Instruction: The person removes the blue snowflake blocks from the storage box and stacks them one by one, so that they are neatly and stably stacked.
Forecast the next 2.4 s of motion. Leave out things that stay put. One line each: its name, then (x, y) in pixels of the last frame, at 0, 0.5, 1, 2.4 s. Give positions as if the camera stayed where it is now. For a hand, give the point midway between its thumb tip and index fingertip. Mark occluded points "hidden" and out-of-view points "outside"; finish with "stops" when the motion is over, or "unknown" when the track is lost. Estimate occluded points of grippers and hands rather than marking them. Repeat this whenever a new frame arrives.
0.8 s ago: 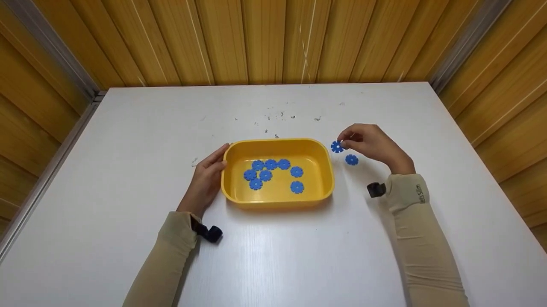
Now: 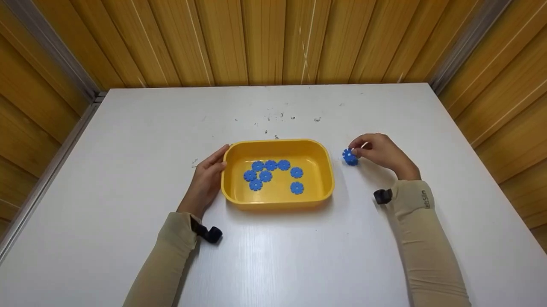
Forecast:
right hand: (357, 153) (361, 156) (360, 158) (338, 146)

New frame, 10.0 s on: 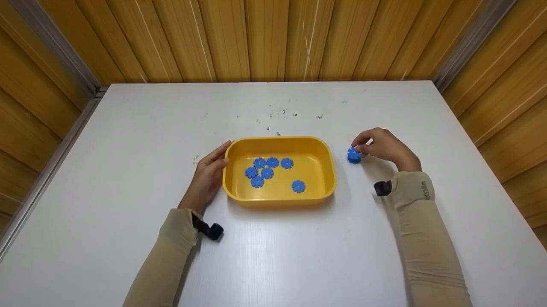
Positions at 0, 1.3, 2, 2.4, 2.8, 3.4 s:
right hand: (360, 151) (361, 152) (347, 142) (333, 140) (313, 145) (297, 156)

